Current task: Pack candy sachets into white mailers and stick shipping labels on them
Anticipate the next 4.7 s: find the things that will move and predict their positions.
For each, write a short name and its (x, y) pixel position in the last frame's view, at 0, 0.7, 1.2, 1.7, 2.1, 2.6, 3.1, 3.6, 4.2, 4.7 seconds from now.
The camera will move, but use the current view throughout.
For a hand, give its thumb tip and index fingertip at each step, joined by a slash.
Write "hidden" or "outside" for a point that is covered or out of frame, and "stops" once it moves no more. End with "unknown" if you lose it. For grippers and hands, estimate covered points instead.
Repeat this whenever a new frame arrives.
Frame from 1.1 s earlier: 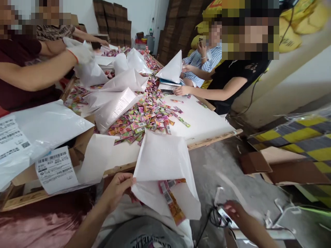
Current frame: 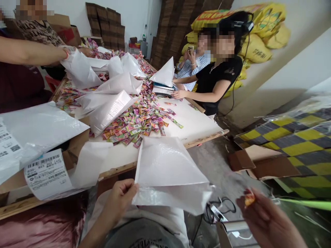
white padded mailer: (170, 174) (166, 177) (173, 175) (168, 170) (160, 163) (151, 155) (137, 154) stops
shipping label: (48, 175) (48, 175) (48, 175) (48, 175) (48, 175) (48, 175) (65, 216) (61, 192) (133, 149) (136, 151)
shipping label: hidden hidden hidden hidden hidden hidden (39, 169) (48, 168) (54, 169) (55, 164)
strip of label backing paper: (67, 185) (67, 185) (67, 185) (67, 185) (67, 185) (67, 185) (61, 213) (60, 183) (64, 182) (66, 176)
left hand: (141, 183)/(133, 198) (137, 185)/(136, 198) (151, 188)/(162, 188) (132, 181)/(134, 186) (137, 167)/(131, 178) (88, 173)/(72, 172) (48, 179)/(51, 174) (61, 176)/(57, 172) (49, 191)/(44, 189) (48, 193)/(46, 192)
right hand: (250, 190)/(252, 201) (197, 193)/(193, 182) (208, 192)/(202, 194) (199, 185)/(202, 190) (182, 165)/(186, 167) (157, 171)/(151, 175) (75, 197)/(73, 168) (77, 188)/(67, 195) (130, 151)/(130, 138) (129, 140)/(131, 134)

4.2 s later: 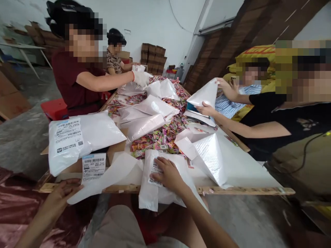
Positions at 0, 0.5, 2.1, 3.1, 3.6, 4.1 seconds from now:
white padded mailer: (206, 154) (206, 154) (191, 178) (197, 195) (195, 208) (197, 208)
strip of label backing paper: (96, 183) (100, 178) stops
left hand: (85, 186)/(80, 182) (86, 189)/(83, 186) (149, 161)/(161, 174) (183, 194)/(176, 194) (173, 185)/(167, 188) (166, 193)/(185, 198)
right hand: (154, 173)/(156, 158) (155, 161)/(158, 154) (208, 198)/(202, 202) (173, 215)/(174, 216) unknown

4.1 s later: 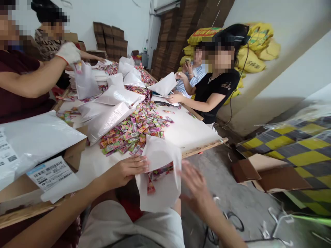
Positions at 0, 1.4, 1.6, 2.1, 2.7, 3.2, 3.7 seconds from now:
white padded mailer: (160, 174) (141, 167) stops
shipping label: (50, 173) (56, 173) (50, 179) (47, 198) (44, 223) (122, 169) (132, 167)
shipping label: hidden hidden hidden hidden (36, 185) (47, 194) (51, 188)
strip of label backing paper: (58, 187) (63, 185) (50, 200) (45, 233) (27, 225) (55, 229) (54, 189)
left hand: (136, 173)/(151, 170) (58, 191)/(56, 190) (51, 213)/(51, 208) outside (30, 208)/(45, 201) (54, 202)/(59, 201) (16, 205)/(15, 203)
right hand: (186, 187)/(183, 172) (114, 207)/(107, 216) (71, 199)/(80, 181) (48, 177)/(61, 156) (56, 218)/(41, 211) (138, 136)/(141, 139) (128, 181)/(128, 154)

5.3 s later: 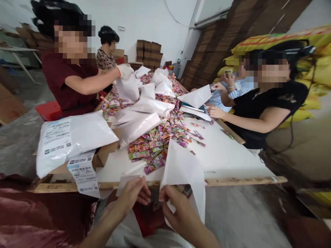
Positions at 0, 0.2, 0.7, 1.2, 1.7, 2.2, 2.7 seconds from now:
white padded mailer: (184, 176) (184, 181) (183, 179) (181, 186) (182, 185) (173, 179) (169, 177)
left hand: (142, 176)/(145, 191) (163, 178)/(159, 189) (164, 177)/(155, 184) (153, 172)/(159, 170) (155, 183)/(160, 182) (148, 173)/(143, 175) (89, 175)/(78, 173)
right hand: (166, 201)/(162, 202) (164, 195)/(161, 197) (170, 206)/(168, 212) unknown

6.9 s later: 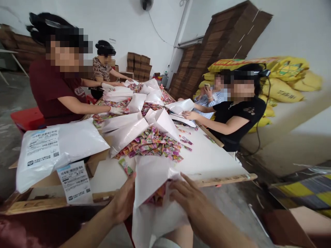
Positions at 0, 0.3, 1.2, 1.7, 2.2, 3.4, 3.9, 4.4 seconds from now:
white padded mailer: (155, 196) (160, 203) (155, 207) (154, 190) (151, 198) (137, 183) stops
shipping label: (76, 183) (76, 183) (76, 183) (76, 183) (76, 183) (67, 191) (115, 184) (140, 178)
strip of label backing paper: (77, 187) (77, 187) (77, 187) (77, 187) (77, 187) (67, 199) (78, 198) (98, 181)
left hand: (139, 171)/(155, 177) (144, 199)/(152, 210) (124, 193)/(127, 183) (127, 201)/(126, 207) (125, 197)/(124, 198) (72, 195)/(76, 189) (71, 196)/(70, 191) (44, 198)/(35, 192)
right hand: (182, 201)/(168, 202) (149, 245)/(140, 232) unknown

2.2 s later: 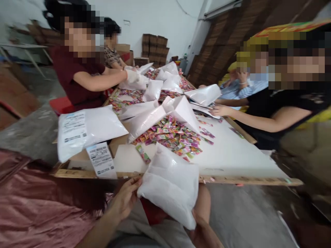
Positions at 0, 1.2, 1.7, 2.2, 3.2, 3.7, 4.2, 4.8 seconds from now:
white padded mailer: (170, 185) (161, 168) (161, 168) (161, 168) (187, 169) hidden hidden hidden
white padded mailer: (204, 95) (204, 95) (204, 95) (204, 95) (227, 145) (224, 150) (220, 149) (196, 150)
shipping label: (101, 160) (94, 167) (138, 167) (157, 164) hidden hidden hidden hidden
strip of label backing paper: (103, 165) (95, 174) (103, 175) (119, 162) stops
left hand: (143, 179)/(142, 180) (97, 171)/(100, 167) (97, 172)/(96, 168) (77, 170)/(70, 165) (178, 150)/(174, 174) unknown
right hand: (189, 205)/(184, 203) (112, 186)/(108, 176) (164, 145)/(163, 150) (147, 179)/(152, 152) (241, 142)/(239, 142) (235, 136)/(231, 134) (222, 127)/(216, 128) (216, 170)/(208, 175)

